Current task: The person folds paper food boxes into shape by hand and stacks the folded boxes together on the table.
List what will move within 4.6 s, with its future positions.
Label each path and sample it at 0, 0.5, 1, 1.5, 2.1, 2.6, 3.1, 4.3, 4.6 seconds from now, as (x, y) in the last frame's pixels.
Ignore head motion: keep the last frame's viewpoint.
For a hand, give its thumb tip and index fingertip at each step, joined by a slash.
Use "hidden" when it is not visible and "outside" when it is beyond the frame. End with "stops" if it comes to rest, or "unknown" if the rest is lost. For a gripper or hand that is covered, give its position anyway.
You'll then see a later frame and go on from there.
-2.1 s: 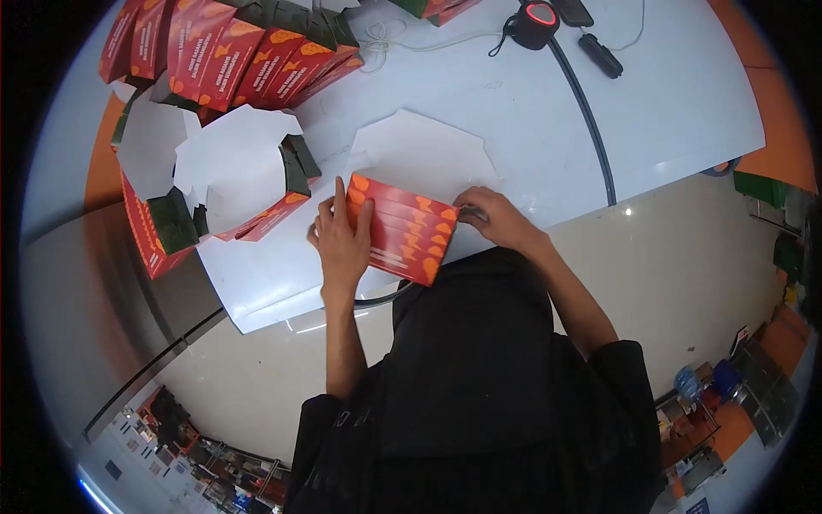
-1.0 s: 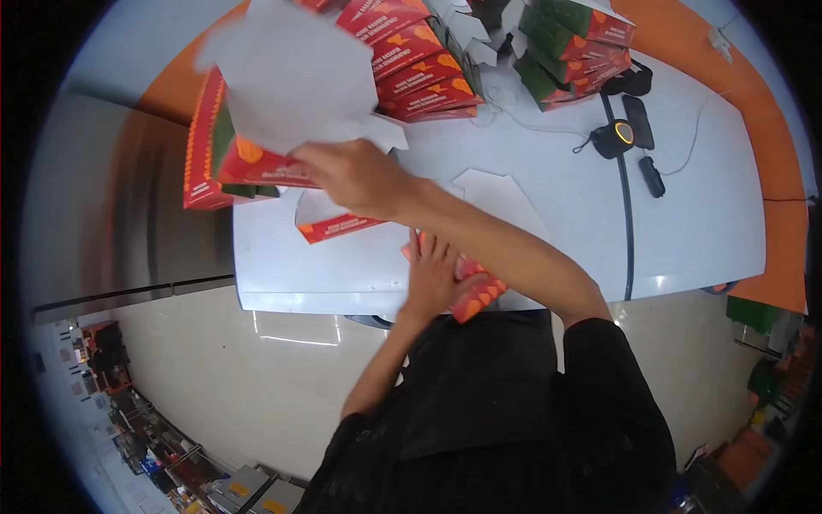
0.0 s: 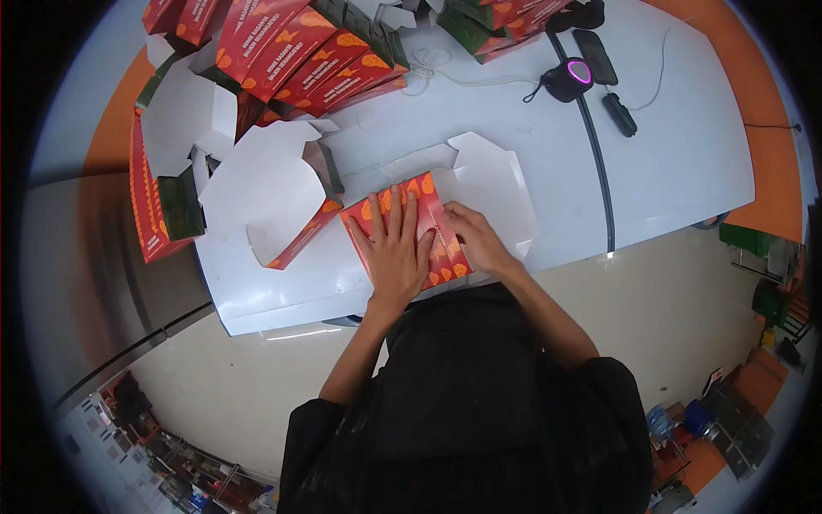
stack of nested red food boxes: (401, 238) (406, 237) (409, 235) (413, 239) (435, 246) (442, 247) (440, 253) (409, 231) (413, 231)
red paper food box: (478, 212) (471, 219) (465, 218) (462, 212) (440, 192) (428, 189) (420, 194) hidden hidden
red paper food box: (274, 195) (274, 195) (274, 195) (274, 195) (274, 195) (274, 195) (274, 195) (496, 175) (492, 195)
left hand: (429, 231)/(410, 193) (428, 221)/(412, 184) (428, 220)/(412, 185) (429, 221)/(413, 184) (407, 229)/(380, 200) (386, 230)/(391, 221) (394, 236)/(373, 210) (451, 225)/(421, 185) (449, 226)/(424, 184)
right hand: (445, 210)/(436, 216) (442, 179)/(438, 165) (435, 185)/(423, 164) (478, 256)/(473, 252) (489, 240)/(490, 206) (478, 234)/(485, 190) (348, 233)/(319, 185) (462, 215)/(459, 203) (464, 222)/(452, 216)

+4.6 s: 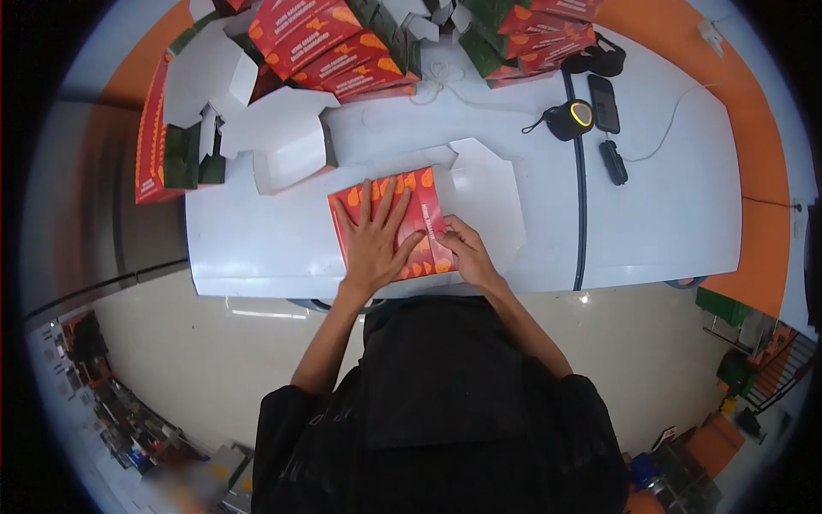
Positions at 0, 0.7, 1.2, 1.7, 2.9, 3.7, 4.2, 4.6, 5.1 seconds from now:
stack of nested red food boxes: (388, 229) (391, 231) (394, 230) (396, 231) (406, 225) (420, 242) stops
red paper food box: (469, 212) (466, 229) (457, 229) (451, 218) (444, 209) (425, 189) (426, 188) (430, 187) (433, 187)
left hand: (422, 232)/(407, 188) (413, 210)/(407, 176) (414, 209)/(409, 179) (416, 209)/(410, 179) (416, 205)/(408, 174) (382, 211)/(371, 175) (380, 206)/(383, 197) (368, 169)/(375, 202) (349, 178)/(347, 166)
right hand: (437, 231)/(427, 224) (443, 184)/(441, 177) (425, 183)/(421, 160) (457, 269)/(449, 261) (440, 277)/(440, 261) (465, 229)/(466, 195) (461, 218)/(461, 200) (462, 219)/(461, 202) (465, 227)/(469, 202)

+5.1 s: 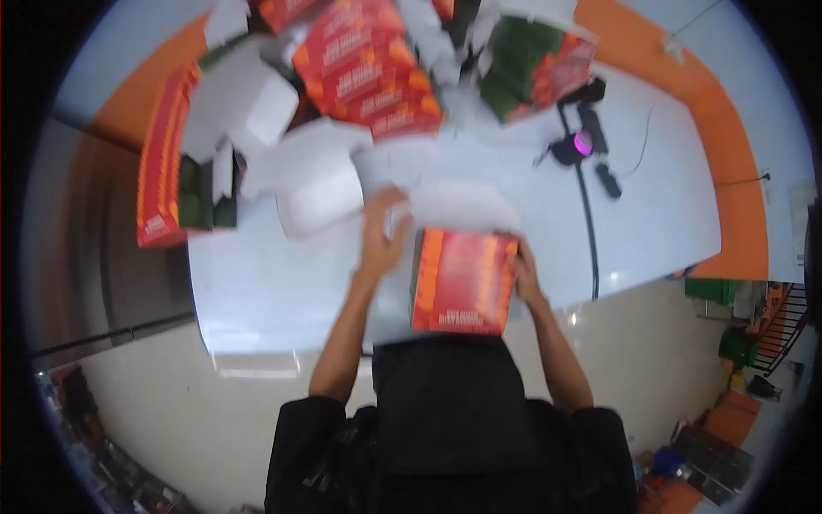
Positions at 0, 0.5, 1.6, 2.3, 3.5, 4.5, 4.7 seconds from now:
stack of nested red food boxes: (464, 276) (481, 298) (507, 307) (450, 258) (419, 226) (430, 214) (441, 211)
red paper food box: (466, 222) (493, 229) hidden hidden hidden hidden hidden
red paper food box: (312, 180) (337, 199) (553, 288) (514, 202) (484, 212) (468, 216) (479, 206)
left hand: (403, 215)/(402, 203) (328, 250)/(332, 230) (555, 258)/(532, 207) (473, 257)/(456, 214) (455, 216)/(443, 182) unknown
right hand: (508, 254)/(503, 232) (448, 287)/(438, 223) (584, 286)/(563, 271) (488, 216)/(486, 218) (465, 219)/(455, 225) (453, 189)/(455, 168) (494, 252)/(480, 231)

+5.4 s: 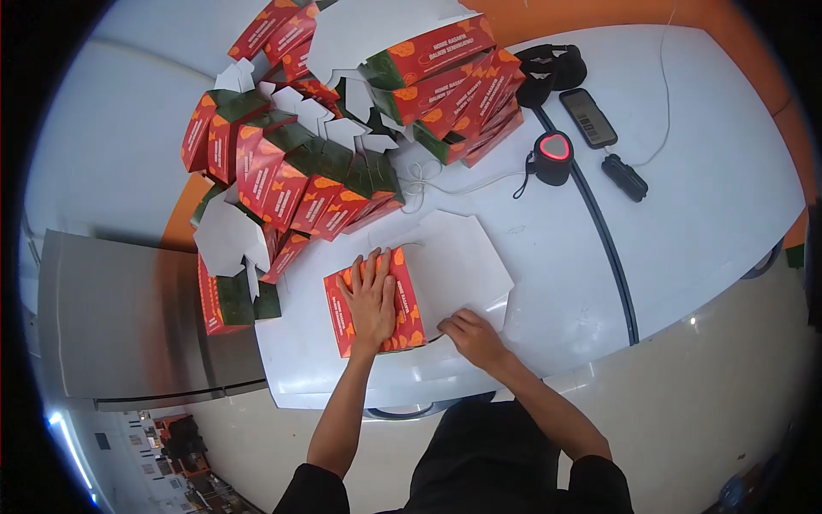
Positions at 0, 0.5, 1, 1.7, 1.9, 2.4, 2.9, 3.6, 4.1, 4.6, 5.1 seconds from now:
stack of nested red food boxes: (376, 303) (367, 317) (383, 343) (393, 343) (395, 344) (375, 365) (375, 365) (375, 365) (375, 365) (388, 349) (376, 321)
red paper food box: (443, 278) (432, 300) (404, 284) (395, 286) (397, 285) (363, 300) (363, 300) hidden hidden hidden hidden
red paper food box: (234, 236) (234, 236) (234, 236) (234, 236) (234, 236) (234, 236) (211, 236) (285, 324) (367, 308) (443, 267) (475, 278)
left hand: (392, 278)/(387, 251) (386, 279)/(381, 251) (363, 297)/(358, 263) (362, 294)/(368, 299) (362, 292)/(367, 299) (284, 282)/(262, 273) (231, 254)/(238, 252) (260, 379)/(225, 315) (290, 304)/(314, 250) (359, 311)/(332, 265) (390, 346)/(381, 300)
right hand: (450, 337)/(443, 331) (416, 355)/(424, 331) (429, 320)/(443, 295) (427, 309)/(436, 293) (429, 307)/(439, 292) (444, 328)/(479, 292) (481, 389)/(517, 353) (352, 371)/(309, 309) (463, 272)/(425, 261) (490, 278)/(469, 253) (452, 289)/(455, 277)

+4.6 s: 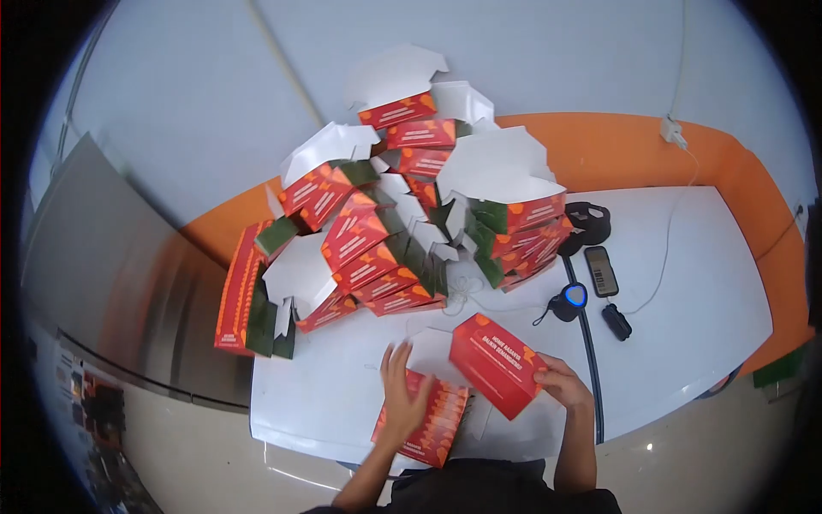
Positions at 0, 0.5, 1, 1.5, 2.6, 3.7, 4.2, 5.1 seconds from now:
stack of nested red food boxes: (424, 416) (400, 393) (397, 394) (403, 391) (417, 393) (430, 397) (452, 411) (446, 413)
red paper food box: (496, 365) (503, 377) (475, 380) (471, 383) (468, 377) (450, 367) (448, 364) (437, 364)
left hand: (438, 383)/(413, 343) (423, 414)/(424, 378) (431, 381)/(425, 354) (431, 373)/(424, 349) (435, 374)/(426, 350) (419, 375)/(406, 354) (412, 374)/(419, 362) (442, 411)/(418, 379)
right hand: (529, 377)/(514, 359) (486, 381)/(487, 374) (439, 393)/(440, 381) (459, 358)/(460, 340) (470, 427)/(464, 417) (475, 408)/(478, 386) (476, 388)/(480, 369) (537, 255)/(545, 225)

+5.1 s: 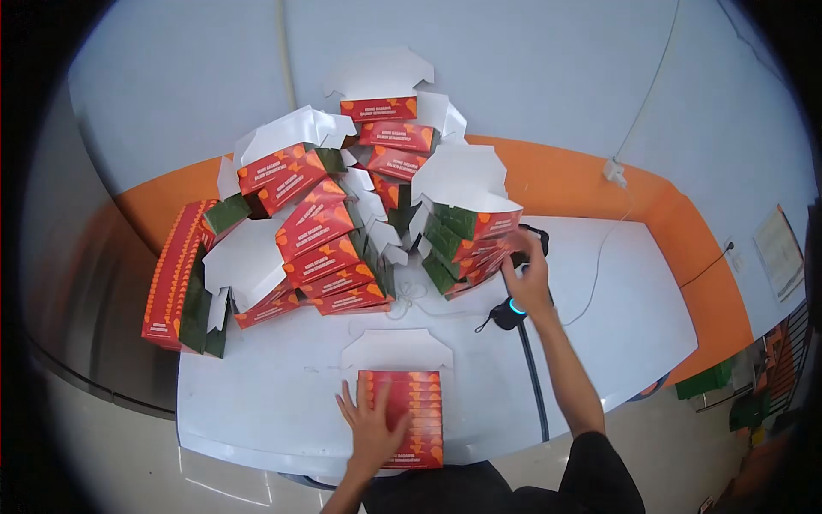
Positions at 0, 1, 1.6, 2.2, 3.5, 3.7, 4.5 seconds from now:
stack of nested red food boxes: (401, 415) (353, 402) (340, 401) (352, 400) (364, 408) (364, 403) (386, 445)
red paper food box: (467, 193) (484, 390) (435, 403) (427, 401) (412, 390) stops
left hand: (406, 411)/(379, 379) (401, 410)/(383, 376) (377, 411)/(371, 377) (380, 393)/(384, 367) (383, 390)/(384, 365) (382, 391)/(383, 365) (371, 386)/(376, 365)
right hand: (503, 261)/(513, 235) (456, 389)/(464, 377) (393, 396)/(397, 388) (405, 395)/(397, 391) (409, 438)/(408, 435) (403, 442)/(401, 438) (429, 424)/(441, 404)

